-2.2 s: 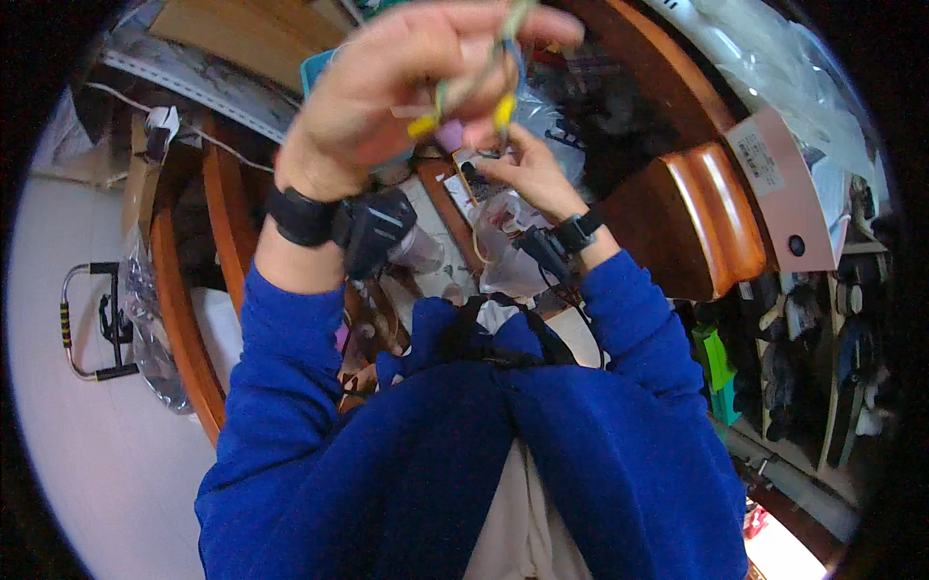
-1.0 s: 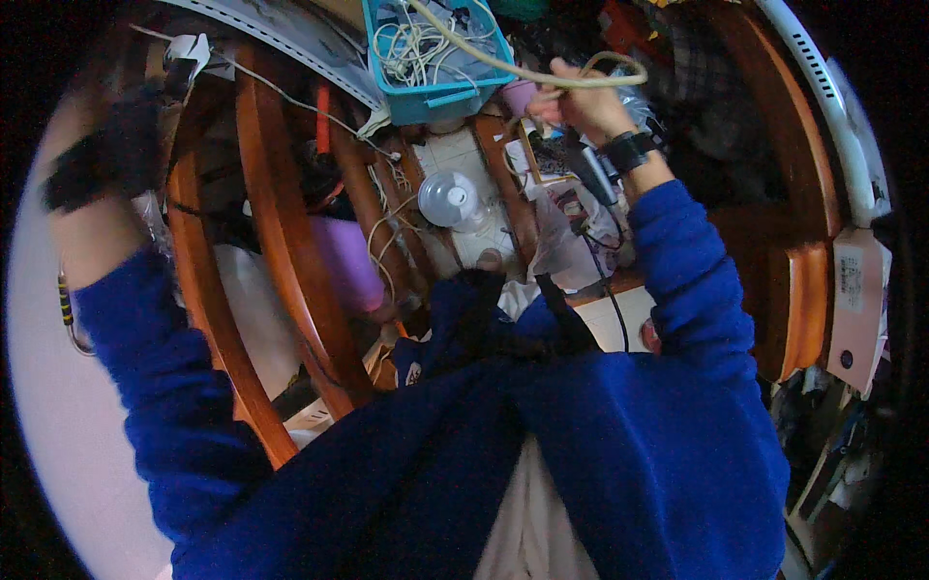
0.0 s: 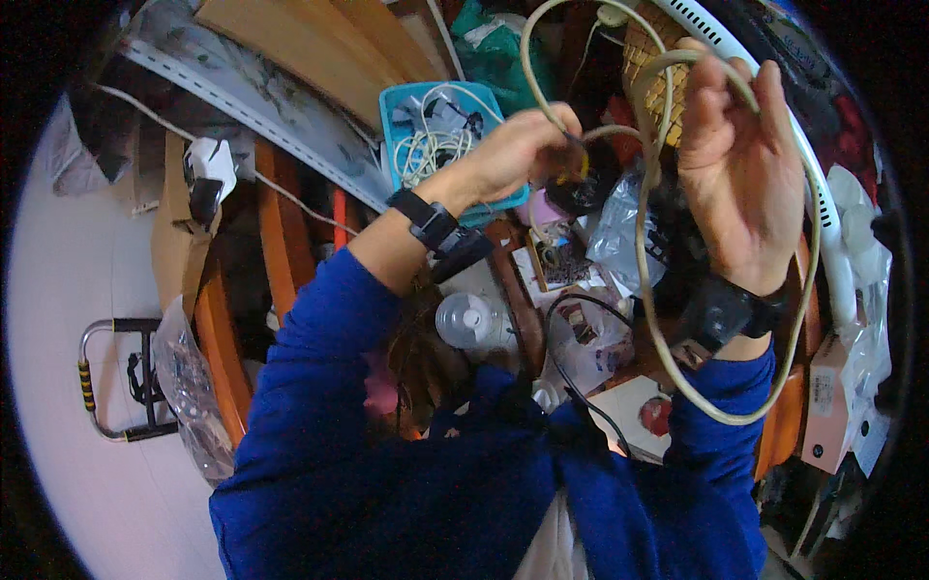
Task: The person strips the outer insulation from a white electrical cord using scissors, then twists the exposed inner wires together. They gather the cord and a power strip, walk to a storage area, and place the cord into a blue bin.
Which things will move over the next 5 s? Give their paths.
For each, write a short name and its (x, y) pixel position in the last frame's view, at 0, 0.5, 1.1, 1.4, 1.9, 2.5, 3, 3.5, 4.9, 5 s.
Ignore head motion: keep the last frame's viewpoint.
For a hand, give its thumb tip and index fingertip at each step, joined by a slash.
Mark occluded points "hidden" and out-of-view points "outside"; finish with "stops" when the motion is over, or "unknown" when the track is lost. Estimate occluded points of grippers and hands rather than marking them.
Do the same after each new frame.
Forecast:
thick white electrical cord with stripped ends: (649, 181) (499, 68) (463, 148) (451, 157) (489, 150) stops
thin cream power cord: (404, 360) (404, 360) (404, 360) (402, 359) (398, 357) (394, 356) (397, 368) (396, 351) (434, 315) (436, 313)
left hand: (561, 125)/(571, 128) outside (418, 124)/(416, 129) (412, 151)/(403, 142) (384, 235)/(377, 227) (419, 393)/(406, 391) (406, 408)/(406, 400) (409, 381)/(400, 374) (430, 336)/(426, 336) (426, 336)/(423, 336)
right hand: (775, 85)/(729, 61) (637, 252)/(625, 250) (649, 337)/(641, 335) (642, 364)/(634, 363) (632, 366)/(623, 367) (648, 404)/(641, 408) (653, 441)/(646, 441) (642, 430)/(638, 433) (601, 402)/(595, 403) (600, 399)/(595, 401)

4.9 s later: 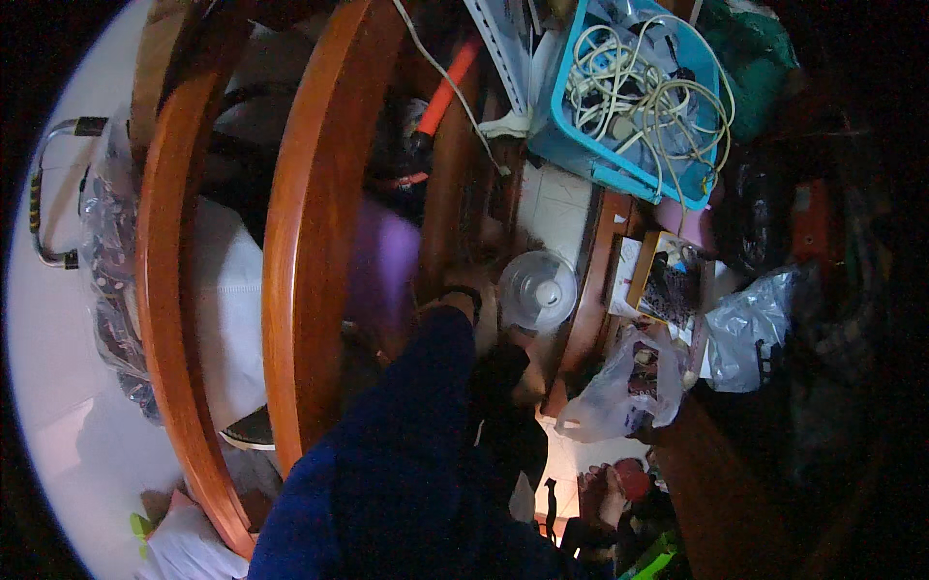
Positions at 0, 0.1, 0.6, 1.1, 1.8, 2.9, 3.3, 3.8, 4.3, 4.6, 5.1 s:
thin cream power cord: (501, 255) (505, 254) (478, 215) (399, 242) (367, 260) (394, 280) stops
left hand: (482, 272)/(476, 269) (477, 271)/(473, 267) (445, 264)/(439, 267) (391, 306)/(391, 311) (366, 299)/(357, 294) (448, 265)/(436, 266) (439, 265)/(427, 264) (454, 277)/(437, 273) (488, 317)/(473, 304) (495, 364)/(490, 358) (519, 369)/(513, 364)
right hand: (613, 471)/(606, 466) (615, 469)/(608, 465) (614, 456)/(605, 455) (608, 472)/(600, 470) (609, 507)/(603, 505) (575, 483)/(572, 480) (570, 474)/(572, 467) (570, 474)/(572, 466) (614, 486)/(608, 483) (623, 516)/(619, 515) (612, 533)/(608, 529)

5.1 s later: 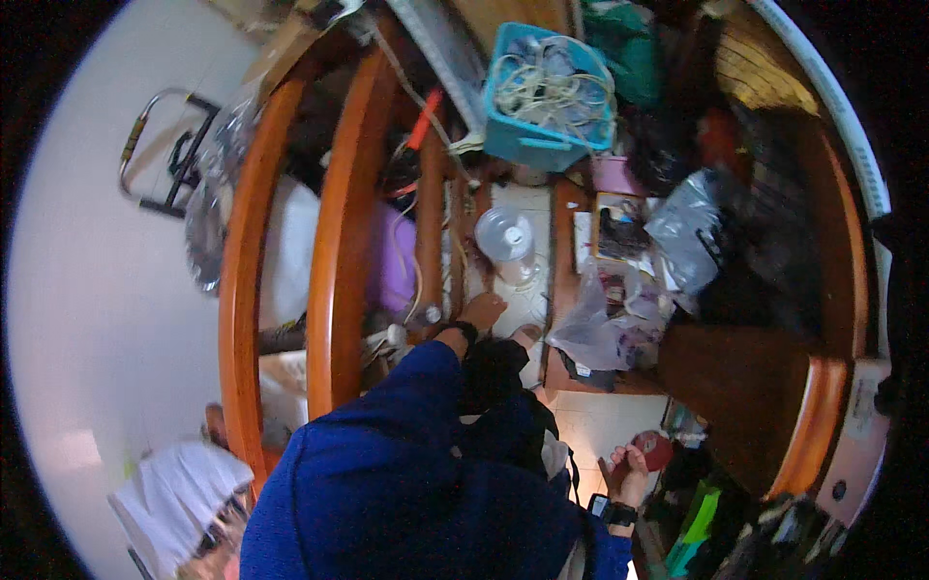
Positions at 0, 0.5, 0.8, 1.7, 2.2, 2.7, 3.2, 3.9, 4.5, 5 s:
left hand: (505, 309)/(500, 311) (541, 300)/(538, 293) (586, 330)/(584, 323) outside outside outside outside/(651, 573) outside/(583, 579) outside outside
right hand: (633, 449)/(628, 447) (643, 505)/(622, 508) (618, 575)/(621, 569) outside outside unknown

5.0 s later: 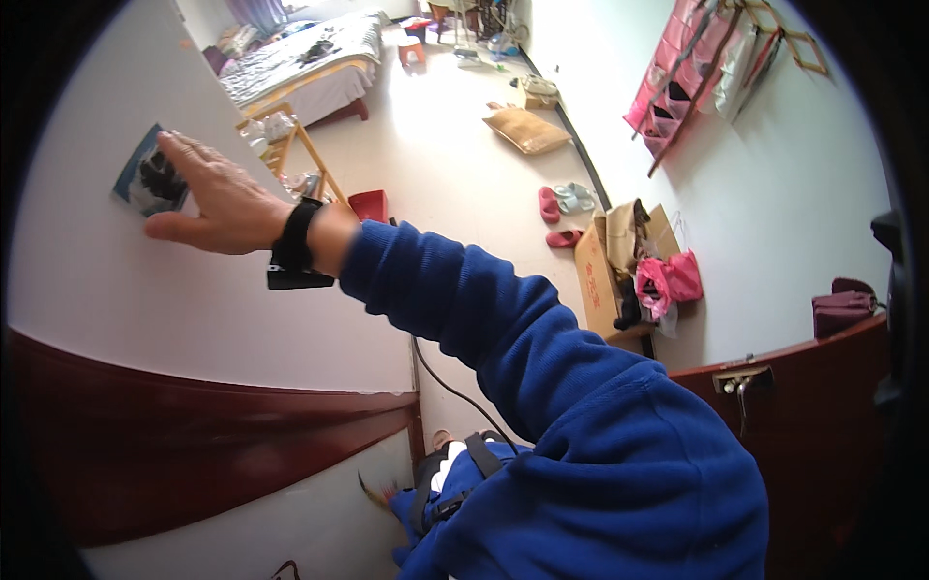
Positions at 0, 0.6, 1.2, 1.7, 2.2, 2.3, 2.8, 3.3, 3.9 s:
left hand: (377, 528)/(375, 529) (402, 463)/(407, 468) (353, 299)/(377, 304) (426, 206)/(423, 214) (261, 183)/(255, 187) (250, 113)/(240, 117) outside (335, 15)/(330, 20) (353, 10)/(351, 15)
right hand: (154, 243)/(173, 139) (201, 316)/(185, 230) (530, 175)/(527, 174) (586, 115)/(583, 118) (506, 53)/(503, 53) (491, 39)/(489, 38) outside/(465, 3) outside/(426, 2) outside

